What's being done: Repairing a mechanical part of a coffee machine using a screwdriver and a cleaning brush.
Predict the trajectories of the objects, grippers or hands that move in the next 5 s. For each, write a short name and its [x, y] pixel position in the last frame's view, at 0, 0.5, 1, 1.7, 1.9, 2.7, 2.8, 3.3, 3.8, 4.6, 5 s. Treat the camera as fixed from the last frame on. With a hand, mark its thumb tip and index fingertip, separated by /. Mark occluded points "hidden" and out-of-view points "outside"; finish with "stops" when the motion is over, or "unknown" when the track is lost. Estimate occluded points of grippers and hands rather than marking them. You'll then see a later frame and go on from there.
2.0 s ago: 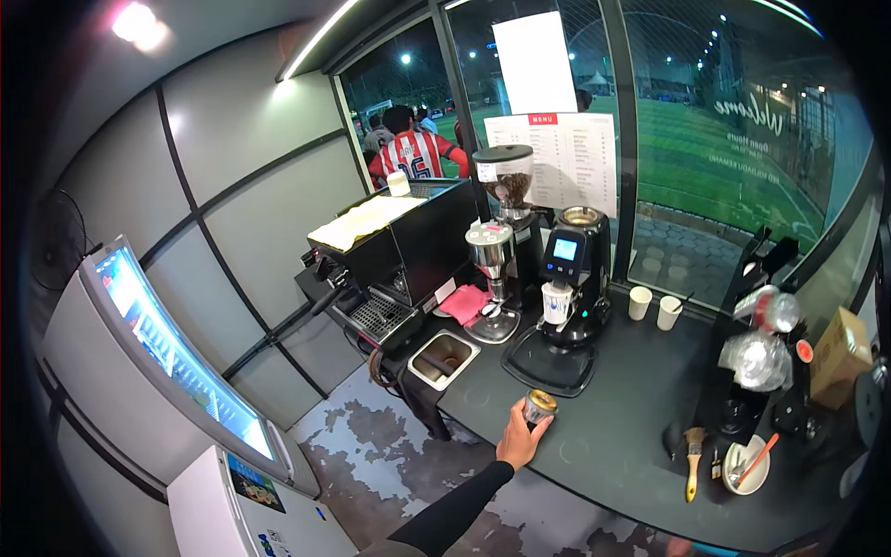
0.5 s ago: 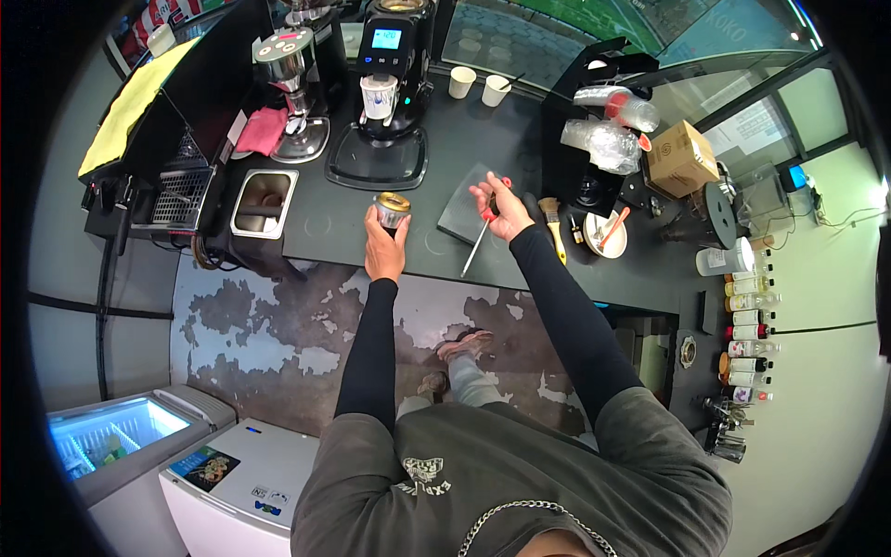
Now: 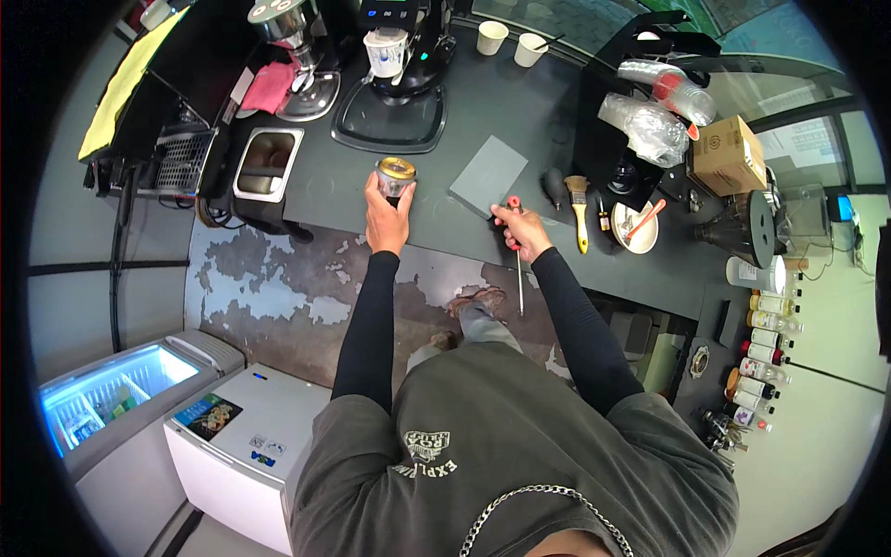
round metal grinder burr with gold top: [395, 177] [395, 174] [402, 184] [447, 222] [466, 216] [481, 226] stops
red and black screwdriver: [518, 251] [505, 247] [509, 272] [574, 273] [555, 268] [532, 250] [531, 245] [531, 236] [537, 231] stops
gray ribbed rectangular mat: [489, 175] [473, 218] stops
left hand: [413, 187]/[374, 173] [414, 185]/[376, 170] [419, 193]/[381, 177] [454, 239]/[439, 192] [466, 238]/[460, 187] [475, 247]/[483, 203] [478, 246]/[487, 200] [483, 245]/[491, 204] stops
right hand: [490, 209]/[500, 220] [490, 253]/[504, 252] [497, 274]/[507, 273] [595, 294]/[578, 286] [574, 286]/[556, 280] [539, 262]/[551, 266] [537, 256]/[548, 261] [540, 244]/[553, 254] [546, 239]/[557, 249] [546, 233]/[558, 242] [552, 229]/[560, 236]

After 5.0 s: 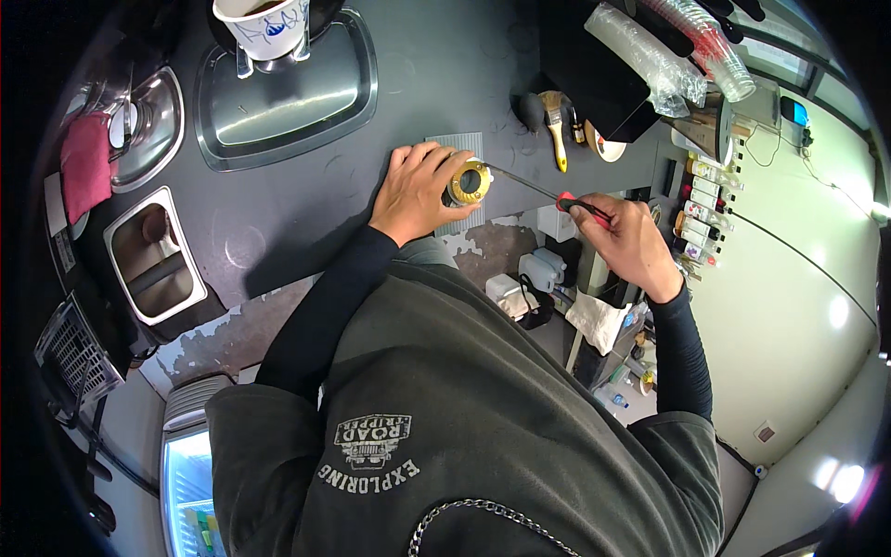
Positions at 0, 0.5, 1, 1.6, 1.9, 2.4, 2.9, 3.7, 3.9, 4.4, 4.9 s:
red and black screwdriver: [558, 199] [555, 199] [552, 187] [548, 178] [547, 177] [551, 178] [537, 164] [551, 188] [548, 202] [556, 191] [559, 177]
right hand: [581, 213]/[580, 207] [572, 213]/[580, 209] [568, 206]/[573, 195] [565, 191]/[580, 183] [563, 190]/[572, 179] [584, 188]/[581, 171] [568, 179]/[564, 159] [555, 182]/[573, 221] [551, 197]/[571, 237] [557, 188]/[588, 226] [562, 188]/[593, 184]

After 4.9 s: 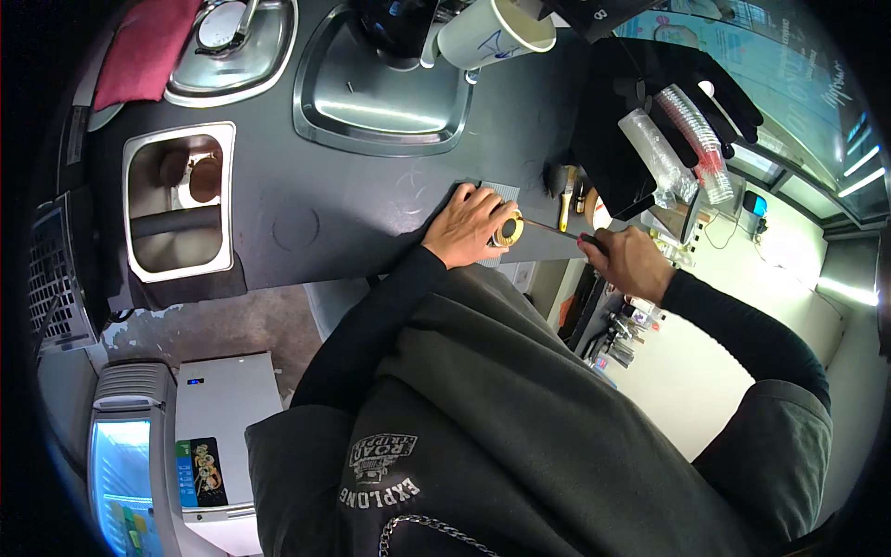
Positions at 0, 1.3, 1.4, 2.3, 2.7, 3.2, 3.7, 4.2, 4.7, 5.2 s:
round metal grinder burr with gold top: [508, 230] [506, 228] [508, 229] [501, 228] [503, 232] [504, 230] [503, 227] [491, 227] [488, 224] [478, 221]
red and black screwdriver: [578, 238] [572, 234] [576, 236] [570, 236] [570, 246] [573, 243] [569, 241] [560, 250] [571, 252] [557, 275]
left hand: [503, 247]/[513, 203] [507, 247]/[514, 205] [507, 248]/[514, 206] [498, 246]/[509, 205] [501, 247]/[510, 206] [501, 249]/[511, 204] [499, 246]/[509, 206] [489, 248]/[498, 201] [481, 254]/[483, 188] [460, 238]/[492, 196]
right hand: [582, 247]/[600, 248] [579, 242]/[595, 237] [581, 247]/[594, 235] [574, 239]/[591, 250] [572, 250]/[586, 257] [577, 254]/[594, 253] [577, 250]/[597, 251] [555, 279]/[569, 257] [605, 262]/[599, 246] [561, 322]/[550, 288]

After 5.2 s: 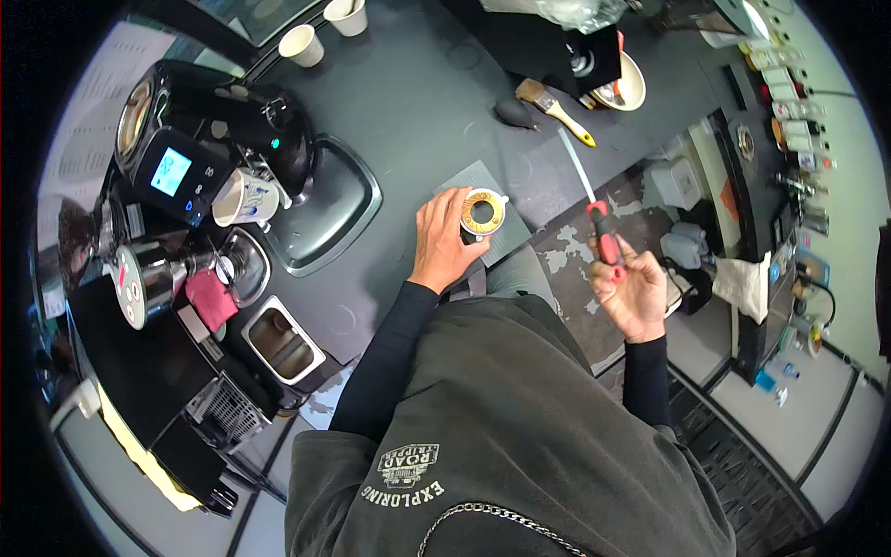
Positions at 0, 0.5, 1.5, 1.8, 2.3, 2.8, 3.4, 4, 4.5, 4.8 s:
round metal grinder burr with gold top: [482, 213] [486, 213] [489, 210] [490, 207] [496, 205] [496, 205] [502, 203] [507, 198] [511, 202] [508, 195]
red and black screwdriver: [594, 206] [591, 258] [551, 221] [547, 214] [543, 211] [546, 206] [521, 191] [530, 175] [512, 187] [524, 170]
left hand: [484, 236]/[468, 187] [481, 238]/[482, 185] [502, 233]/[481, 183] [505, 231]/[482, 182] [506, 229]/[483, 180] [508, 227]/[484, 180] [513, 225]/[489, 180] [520, 222]/[494, 177] [521, 222]/[494, 176] [517, 215]/[491, 172]
right hand: [633, 259]/[600, 225] [625, 282]/[595, 272] [572, 233]/[571, 217] [566, 225]/[574, 208] [559, 222]/[572, 206] [561, 215]/[580, 204] [507, 192]/[562, 207] [536, 188]/[560, 157] [514, 175]/[537, 188] [519, 179]/[565, 161]

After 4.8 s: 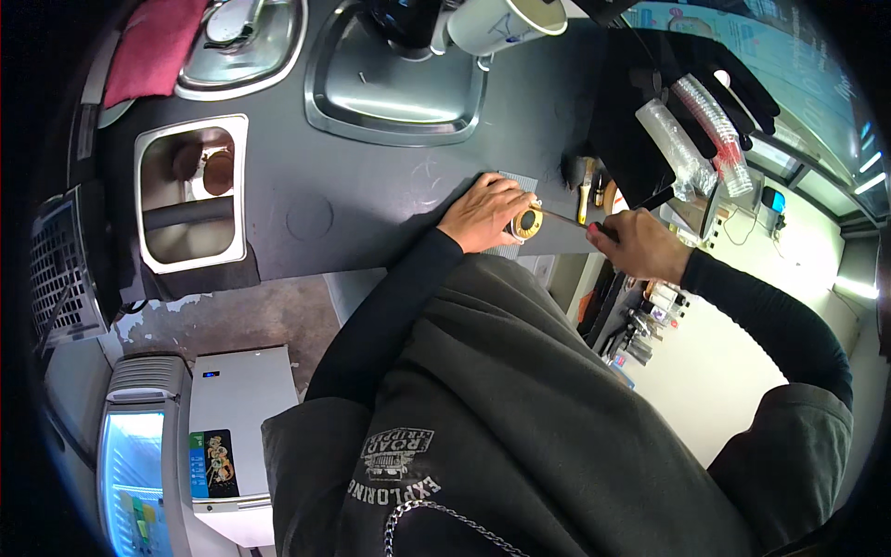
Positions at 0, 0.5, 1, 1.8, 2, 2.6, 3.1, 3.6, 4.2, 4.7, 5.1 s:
round metal grinder burr with gold top: [526, 221] [525, 225] [523, 223] [526, 225] [527, 224] [527, 223] [528, 220] [525, 222] [511, 222] [506, 220] [503, 222]
red and black screwdriver: [588, 228] [589, 239] [593, 233] [587, 234] [587, 236] [587, 240] [591, 230] [590, 239] [558, 272] [549, 188] [548, 174]
left hand: [515, 239]/[532, 197] [526, 248]/[537, 192] [513, 242]/[530, 199] [519, 243]/[533, 202] [520, 242]/[532, 200] [518, 243]/[534, 199] [518, 240]/[533, 195] [516, 242]/[531, 198] [501, 254]/[521, 193] [495, 254]/[521, 193] [494, 250]/[518, 193]
right hand: [589, 234]/[612, 245] [598, 252]/[615, 245] [599, 236]/[600, 258] [592, 239]/[603, 256] [592, 241]/[602, 251] [592, 246]/[603, 253] [598, 246]/[611, 236] [596, 256]/[608, 246] [552, 295]/[542, 289] [533, 220]/[553, 200] [530, 214]/[553, 195]

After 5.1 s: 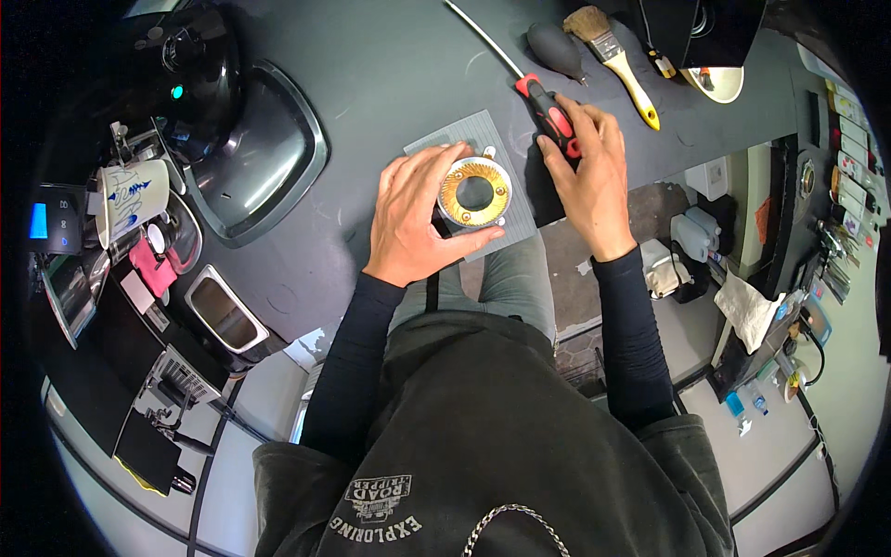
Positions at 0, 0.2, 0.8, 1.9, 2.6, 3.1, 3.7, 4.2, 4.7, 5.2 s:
round metal grinder burr with gold top: [475, 192] [479, 190] [466, 195] [478, 189] [478, 181] [470, 173] [448, 192] [225, 311] [224, 301] [223, 298]
yellow-handled paintbrush: [614, 61] [614, 61] [614, 61] [612, 78] [591, 109] stops
black rubber air blower bulb: [554, 49] [554, 49] [554, 49] [554, 49] [554, 49] [554, 49] [573, 87] [223, 285] [220, 272] [221, 269]
left hand: [493, 230]/[465, 144] [499, 229]/[473, 144] [480, 228]/[456, 146] [479, 217]/[467, 141] [484, 210]/[468, 141] [477, 198]/[465, 135] [480, 224]/[431, 157] [248, 310]/[205, 306] [243, 303]/[206, 288] [243, 303]/[205, 284]
right hand: [544, 145]/[563, 97] [552, 139]/[574, 100] [719, 108]/[710, 118] [627, 108]/[635, 94] [606, 147]/[611, 141] [653, 69]/[637, 87] [558, 74]/[589, 52] [225, 290]/[229, 267] [223, 279]/[229, 244] [225, 272]/[230, 247]

